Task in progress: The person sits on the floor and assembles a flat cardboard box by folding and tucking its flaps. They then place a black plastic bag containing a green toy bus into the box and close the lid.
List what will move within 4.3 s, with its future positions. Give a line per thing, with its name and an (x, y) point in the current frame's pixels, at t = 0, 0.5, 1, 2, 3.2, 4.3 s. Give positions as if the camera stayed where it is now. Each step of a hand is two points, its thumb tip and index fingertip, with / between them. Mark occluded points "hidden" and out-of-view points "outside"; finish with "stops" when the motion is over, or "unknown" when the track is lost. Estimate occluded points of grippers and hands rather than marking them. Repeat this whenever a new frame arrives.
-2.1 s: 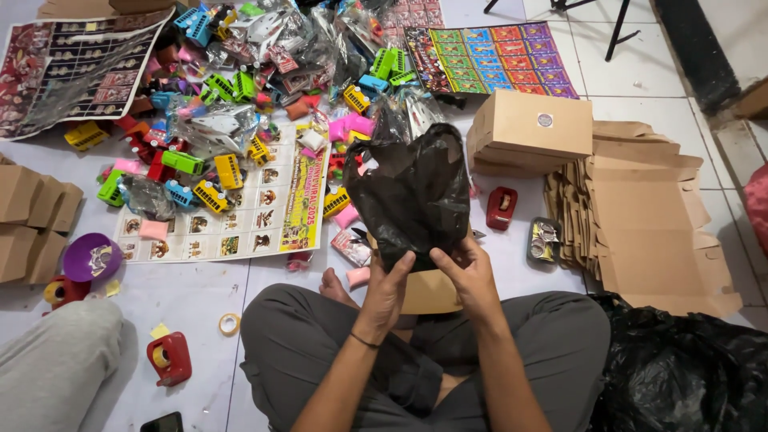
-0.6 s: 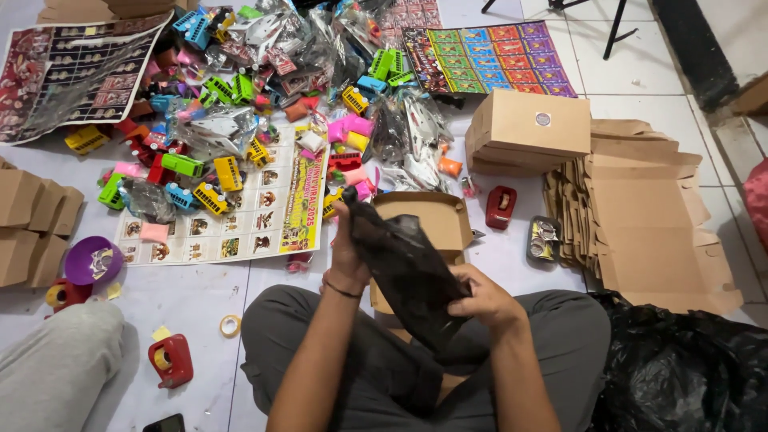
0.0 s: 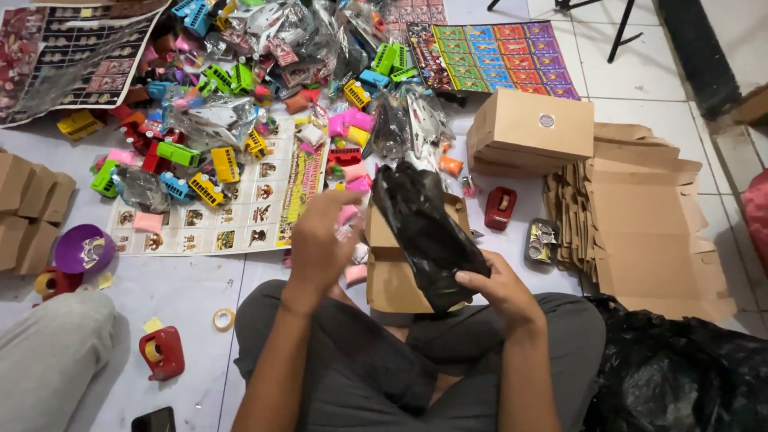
black plastic bag: (426, 234) (436, 263) (442, 275) (442, 271) (456, 233) (438, 230)
left hand: (361, 213)/(362, 194) (435, 244)/(463, 226) (428, 244)/(441, 230) (434, 269)/(453, 231) (456, 258)/(446, 275) (439, 244)/(436, 256)
right hand: (454, 274)/(454, 271) (448, 281)/(448, 280) (462, 292)/(446, 264) (466, 275)/(446, 262) (458, 244)/(471, 222) (448, 247)/(450, 229)

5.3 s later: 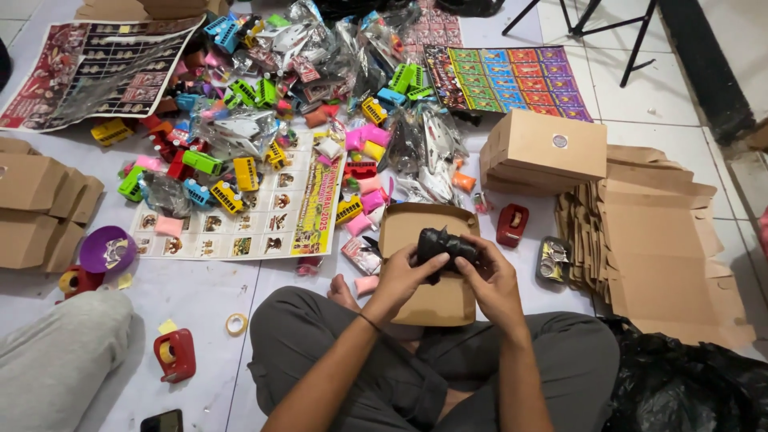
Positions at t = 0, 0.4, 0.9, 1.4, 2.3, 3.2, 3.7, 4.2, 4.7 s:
black plastic bag: (446, 250) (451, 249) (462, 241) (491, 235) (485, 238) (467, 242) (425, 255) (418, 248) (412, 247)
brown cardboard box with hinged lid: (428, 264) (428, 264) (428, 264) (420, 254) (426, 257) (436, 225) (452, 232) (445, 225) (433, 220)
left hand: (445, 258)/(435, 254) (447, 260)/(447, 257) (444, 248)/(453, 271) (399, 255)/(369, 236) (390, 265)/(377, 261) (391, 229)/(397, 225) (394, 234)/(405, 226) (386, 231)/(398, 223) (377, 226)/(387, 220)
right hand: (457, 263)/(463, 236) (459, 257)/(463, 226) (472, 252)/(482, 222) (503, 245)/(519, 217) (501, 246)/(510, 234) (485, 247)/(495, 233) (439, 254)/(451, 258) (420, 284)/(427, 260) (455, 254)/(455, 252)

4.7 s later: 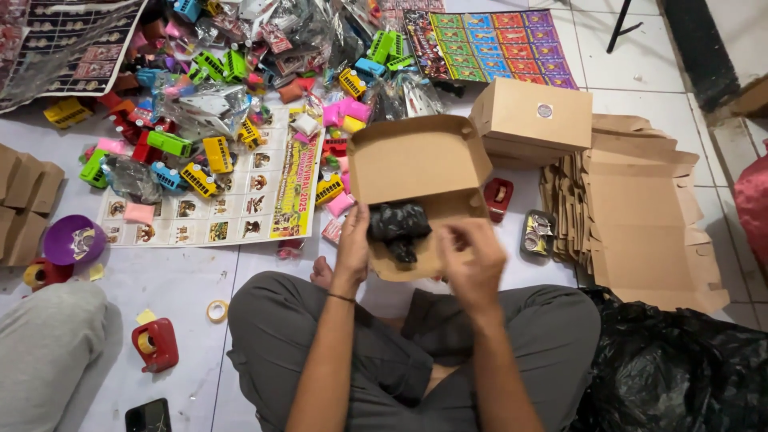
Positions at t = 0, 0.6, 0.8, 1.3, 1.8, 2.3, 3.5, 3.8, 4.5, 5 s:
black plastic bag: (398, 224) (368, 212) (369, 213) (370, 217) (360, 211) (362, 214) (376, 218) (376, 216) (377, 221) (389, 227)
brown cardboard box with hinged lid: (419, 196) (389, 180) (388, 181) (390, 183) (377, 176) (378, 179) (397, 186) (398, 184) (396, 187) (417, 197)
small sticker with round logo: hidden hidden hidden hidden hidden hidden hidden (480, 212) (415, 248) (425, 259)
left hand: (361, 204)/(371, 197) (322, 196)/(335, 188) (322, 198)/(336, 191) (321, 202)/(333, 194) (311, 196)/(326, 187) (318, 195)/(327, 187) (329, 204)/(333, 193) (328, 200)/(332, 190) (331, 203)/(340, 194) (347, 206)/(351, 196)
right hand: (443, 230)/(442, 229) (517, 221)/(518, 224) (512, 216)/(510, 221) (506, 215)/(506, 225) (537, 225)/(537, 225) (552, 229)/(554, 226) (553, 207)/(555, 201) (487, 219)/(486, 214) (427, 253)/(421, 250) (505, 189)/(484, 177)

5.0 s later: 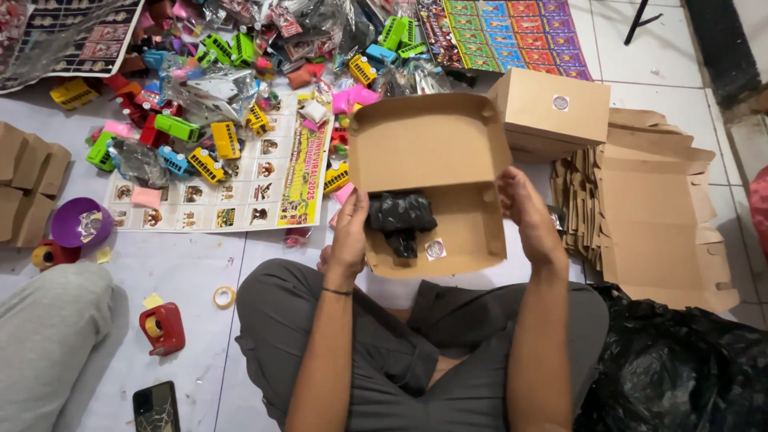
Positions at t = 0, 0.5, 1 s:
brown cardboard box with hinged lid: (430, 186) (441, 200) (441, 207)
right hand: (520, 180)/(498, 168) (503, 205)/(496, 186) (503, 200)/(495, 192)

